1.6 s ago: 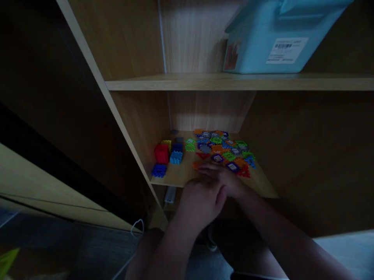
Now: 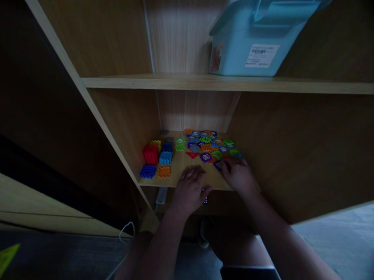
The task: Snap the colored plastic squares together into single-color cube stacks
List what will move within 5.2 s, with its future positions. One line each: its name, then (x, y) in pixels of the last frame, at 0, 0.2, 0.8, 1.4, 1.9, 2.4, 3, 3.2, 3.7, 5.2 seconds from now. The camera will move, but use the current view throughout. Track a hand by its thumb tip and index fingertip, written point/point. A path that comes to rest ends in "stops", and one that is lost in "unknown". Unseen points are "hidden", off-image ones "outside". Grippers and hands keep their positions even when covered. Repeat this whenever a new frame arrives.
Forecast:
orange plastic square: hidden hidden hidden hidden (208, 166) (210, 170) (208, 172) (208, 172) (203, 172) (200, 170)
left hand: (210, 189)/(206, 175) (213, 188)/(207, 171) (214, 179)/(206, 164) (210, 174)/(204, 164) (208, 174)/(206, 168) (209, 177)/(206, 175) (210, 180)/(205, 179) (210, 180)/(205, 179) (202, 181)/(199, 180) (196, 175)/(197, 170)
right hand: (222, 163)/(222, 165) (219, 163)/(220, 164) (213, 169)/(211, 166) (211, 175)/(202, 169) (214, 168)/(209, 164) (227, 162)/(226, 157) (218, 161)/(222, 159) (220, 161)/(222, 159) (223, 161)/(221, 160) (220, 164)/(216, 154)

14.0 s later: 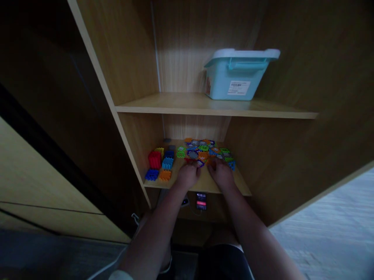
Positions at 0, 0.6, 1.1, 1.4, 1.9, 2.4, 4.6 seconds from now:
orange plastic square: (205, 161) (201, 158) (191, 160) (190, 161) (191, 160) (193, 161) (168, 172)
left hand: (199, 170)/(199, 169) (196, 161)/(197, 167) (189, 160)/(191, 159) (189, 161)/(189, 154) (194, 165)/(191, 155) (194, 166)/(192, 156) outside
right hand: (210, 165)/(212, 163) (202, 163)/(204, 158) (203, 160)/(202, 161) (203, 161)/(202, 162) (206, 160)/(209, 156) (205, 160)/(210, 157) (167, 178)/(170, 168)

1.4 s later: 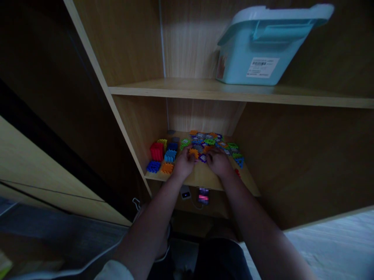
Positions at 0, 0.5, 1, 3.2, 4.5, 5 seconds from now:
orange plastic square: (194, 154) (195, 154) (197, 155) (170, 165) (168, 167) (167, 167)
left hand: (193, 154)/(193, 147) (198, 159)/(195, 148) (198, 160)/(196, 149) outside (181, 190)/(177, 197) (181, 189)/(184, 186)
right hand: (207, 155)/(206, 156) (211, 154)/(215, 150) (210, 155)/(216, 151) (169, 171)/(172, 161) (167, 175)/(168, 165) (184, 158)/(185, 164)

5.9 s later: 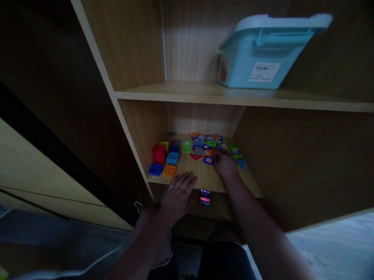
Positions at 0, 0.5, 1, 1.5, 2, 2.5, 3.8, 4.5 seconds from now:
orange plastic square: (211, 152) (211, 152) (209, 151) (189, 168) (183, 164) (170, 168) stops
left hand: (191, 195)/(197, 179) (189, 196)/(195, 179) (190, 197)/(195, 179) (190, 197)/(195, 180) (191, 198)/(194, 181) (191, 199)/(192, 186) (191, 198)/(192, 186) (191, 195)/(194, 180)
right hand: (217, 157)/(215, 157) (216, 157)/(216, 157) (212, 155)/(211, 154) (191, 174)/(191, 171) (186, 171)/(193, 169) (172, 173)/(181, 173) (173, 171)/(182, 174) (222, 149)/(223, 149)

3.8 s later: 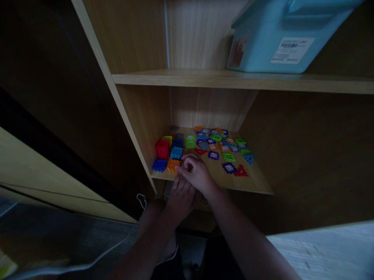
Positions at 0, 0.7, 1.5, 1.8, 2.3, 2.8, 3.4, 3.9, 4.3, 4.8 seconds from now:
orange square with white picture: (225, 148) hidden hidden hidden hidden hidden (227, 137) (227, 138) (218, 140) (193, 158)
right hand: (177, 167)/(187, 170) (227, 143)/(228, 143) (222, 144)/(225, 143) (224, 145)/(225, 142) (222, 144)/(226, 143) (224, 144)/(227, 140) (228, 140)/(233, 134) (226, 139)/(230, 133) (215, 144)/(220, 136) (190, 166)/(192, 153)

